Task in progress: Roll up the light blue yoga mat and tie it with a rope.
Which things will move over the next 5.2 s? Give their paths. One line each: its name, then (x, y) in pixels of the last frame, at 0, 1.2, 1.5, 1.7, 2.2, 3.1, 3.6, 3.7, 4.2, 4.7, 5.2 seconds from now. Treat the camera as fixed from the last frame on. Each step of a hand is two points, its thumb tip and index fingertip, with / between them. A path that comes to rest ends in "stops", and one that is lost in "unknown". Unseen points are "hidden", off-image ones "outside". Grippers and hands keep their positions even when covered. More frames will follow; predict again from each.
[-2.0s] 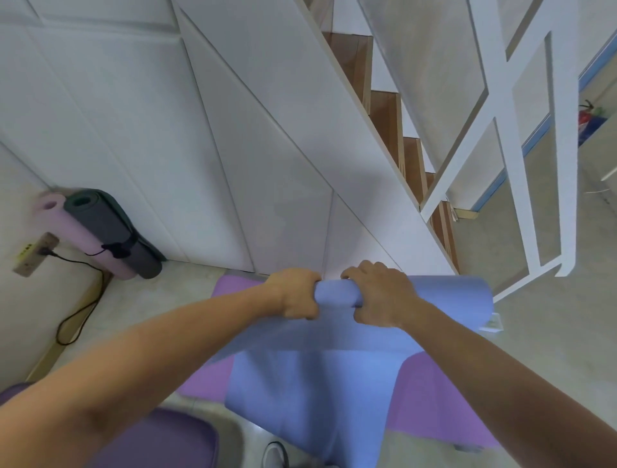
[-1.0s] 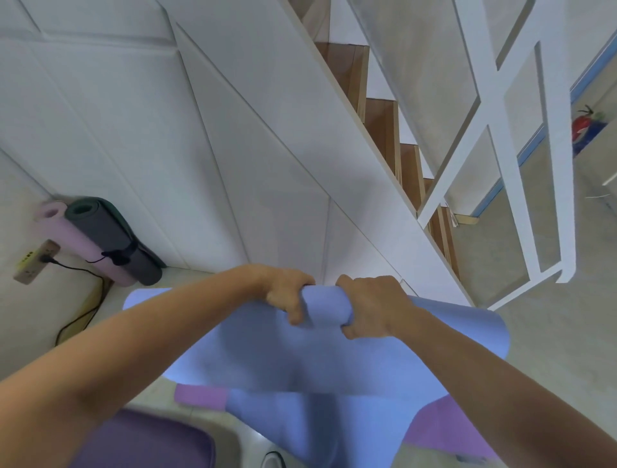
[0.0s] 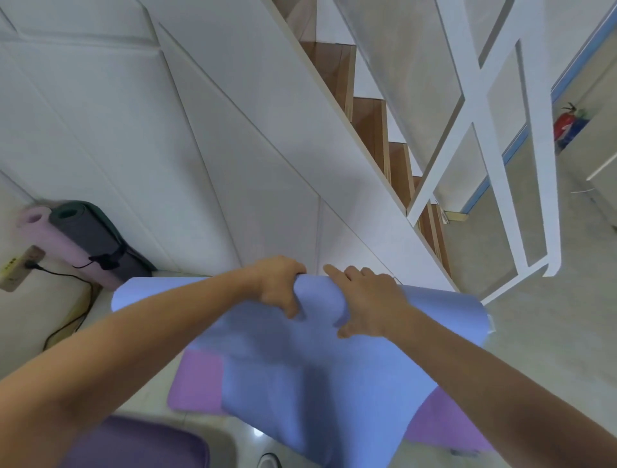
light blue yoga mat: (318, 338) (316, 324) (316, 323) (318, 316) (319, 316) (326, 296) (327, 292) (329, 286) (330, 291) (330, 294) (335, 294)
left hand: (293, 316)/(300, 292) (293, 300)/(299, 266) (294, 312)/(307, 280) (290, 304)/(310, 251) (299, 308)/(314, 277) (302, 283)/(312, 239) (304, 299)/(313, 253) (303, 284)/(315, 232) (309, 298)/(318, 260) (307, 288)/(317, 259) (314, 284)/(313, 243)
right hand: (338, 326)/(328, 265) (330, 314)/(319, 254) (327, 301)/(321, 274) (336, 298)/(331, 265) (334, 296)/(328, 260) (345, 282)/(333, 242) (342, 276)/(337, 247) (343, 270)/(339, 241) (340, 278)/(331, 247) (345, 291)/(333, 233) (353, 300)/(337, 227)

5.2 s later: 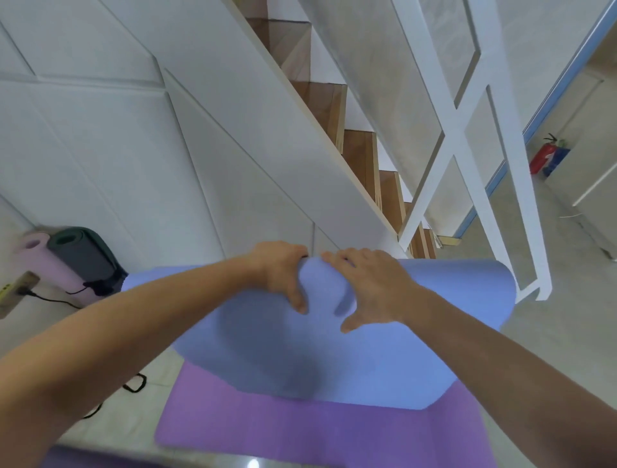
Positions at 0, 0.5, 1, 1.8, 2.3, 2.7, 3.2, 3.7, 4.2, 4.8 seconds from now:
light blue yoga mat: (325, 318) (330, 306) (326, 310) (322, 305) (307, 303) (309, 305) (321, 308) (322, 303) (307, 291) (275, 285)
left hand: (304, 309)/(304, 269) (300, 316)/(317, 249) (302, 313)/(313, 283) (295, 317)/(306, 253) (293, 310)/(295, 290) (257, 301)/(258, 237) (195, 194)/(215, 217) (234, 239)/(220, 223) (188, 205)/(198, 203) (280, 245)/(260, 206)
right hand: (342, 325)/(327, 253) (353, 298)/(337, 261) (339, 304)/(328, 266) (338, 301)/(326, 263) (331, 312)/(311, 266) (328, 298)/(321, 262) (338, 301)/(333, 255) (334, 297)/(329, 252) (290, 283)/(287, 222) (281, 286)/(298, 242)

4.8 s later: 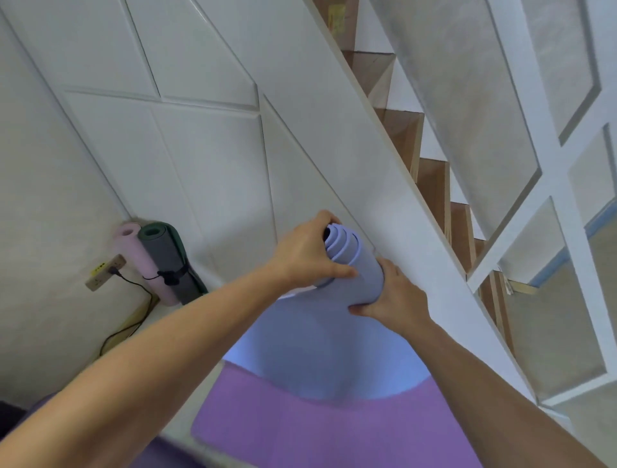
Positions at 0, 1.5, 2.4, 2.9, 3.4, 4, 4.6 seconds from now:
light blue yoga mat: (342, 309) (360, 392) (372, 383) (359, 356) (338, 318) (341, 314) (327, 264)
left hand: (355, 271)/(340, 229) (378, 372)/(377, 343) (371, 387)/(369, 355) (371, 340)/(372, 310) (310, 273)/(315, 229) (267, 247)/(272, 165) (276, 250)/(289, 200)
right hand: (346, 310)/(367, 268) (379, 353)/(378, 340) (374, 370)/(370, 362) (362, 384)/(390, 342) (357, 320)/(369, 283) (336, 284)/(347, 240) (357, 272)/(354, 197)

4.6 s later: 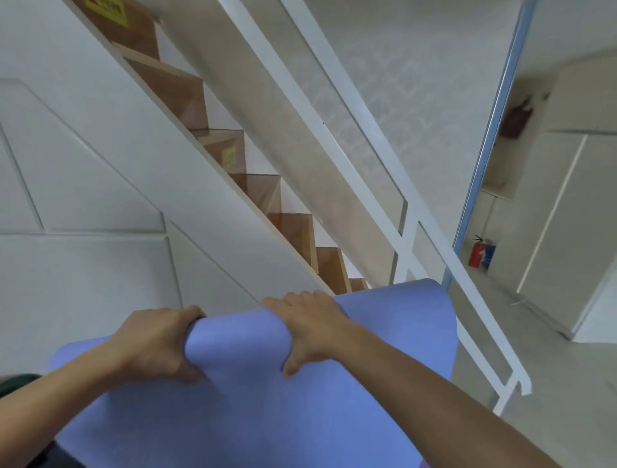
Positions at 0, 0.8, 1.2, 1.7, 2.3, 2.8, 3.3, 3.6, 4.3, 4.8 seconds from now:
light blue yoga mat: (255, 376) (272, 386) (283, 398) (291, 410) (297, 423) (282, 433) (277, 433) (278, 429) (274, 427) (283, 438)
left hand: (204, 378)/(210, 322) (250, 379)/(257, 327) (264, 382)/(278, 307) (261, 409)/(277, 312) (267, 429)/(278, 323) (253, 428)/(266, 343) (252, 411)/(257, 351) (247, 418)/(262, 340) (251, 422)/(261, 351) (247, 434)/(273, 338)
right hand: (284, 375)/(269, 306) (295, 376)/(270, 303) (296, 371)/(282, 319) (304, 378)/(295, 328) (309, 392)/(289, 340) (301, 402)/(280, 350) (294, 407)/(271, 344) (292, 405)/(276, 352) (286, 421)/(269, 347) (295, 414)/(282, 358)

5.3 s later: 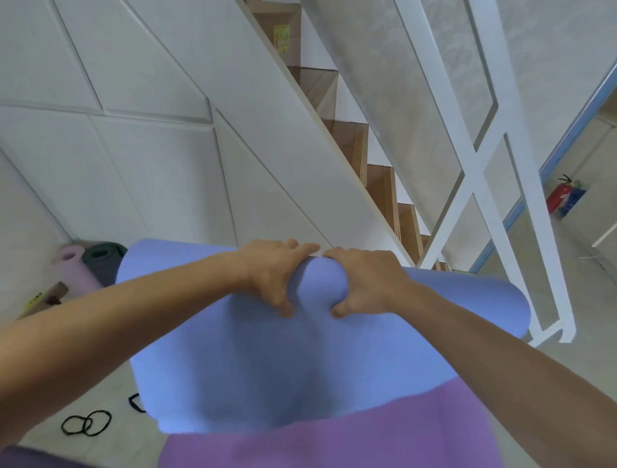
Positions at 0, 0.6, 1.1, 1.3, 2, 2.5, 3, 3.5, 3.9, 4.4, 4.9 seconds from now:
light blue yoga mat: (313, 326) (316, 315) (307, 326) (305, 312) (295, 306) (302, 272) (314, 291) (312, 326) (309, 330) (303, 334) (287, 318)
left hand: (291, 317)/(315, 245) (299, 316)/(306, 257) (276, 321)/(316, 244) (279, 305)/(305, 253) (260, 303)/(294, 224) (269, 265)/(254, 212) (263, 276)/(304, 223) (298, 317)/(313, 255) (280, 341)/(315, 274) (279, 345)/(311, 267) (266, 328)/(291, 275)
right hand: (330, 313)/(322, 256) (330, 324)/(319, 243) (319, 303)/(317, 260) (313, 311)/(315, 253) (316, 294)/(323, 254) (301, 275)/(323, 245) (320, 279)/(319, 260) (320, 319)/(313, 258) (320, 317)/(311, 294) (319, 329)/(314, 282) (295, 321)/(298, 275)

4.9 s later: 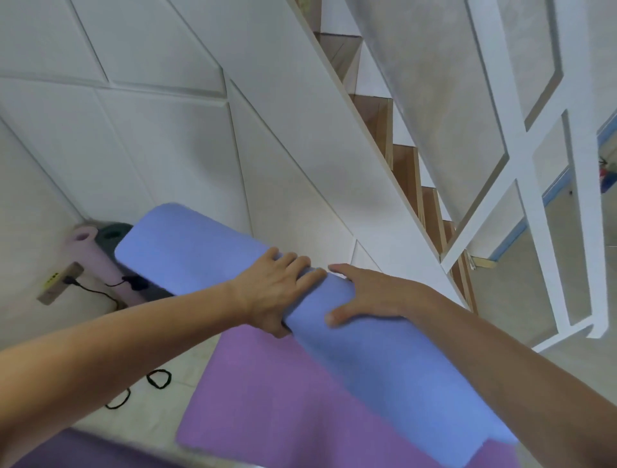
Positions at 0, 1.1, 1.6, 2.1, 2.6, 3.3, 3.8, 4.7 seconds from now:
light blue yoga mat: (313, 318) (338, 396) (336, 339) (322, 351) (326, 355) (322, 355) (317, 359) (233, 335)
left hand: (290, 328)/(317, 271) (305, 400)/(313, 358) (321, 376)/(316, 349) (319, 344)/(314, 330) (318, 344)/(317, 345) (316, 345)/(308, 335) (315, 351)/(304, 341) (225, 328)/(219, 331)
right hand: (324, 324)/(324, 270) (328, 365)/(329, 376) (338, 315)/(340, 308) (316, 326)/(317, 323) (318, 334)/(331, 325) (323, 349)/(325, 333) (319, 344)/(315, 335) (228, 324)/(238, 308)

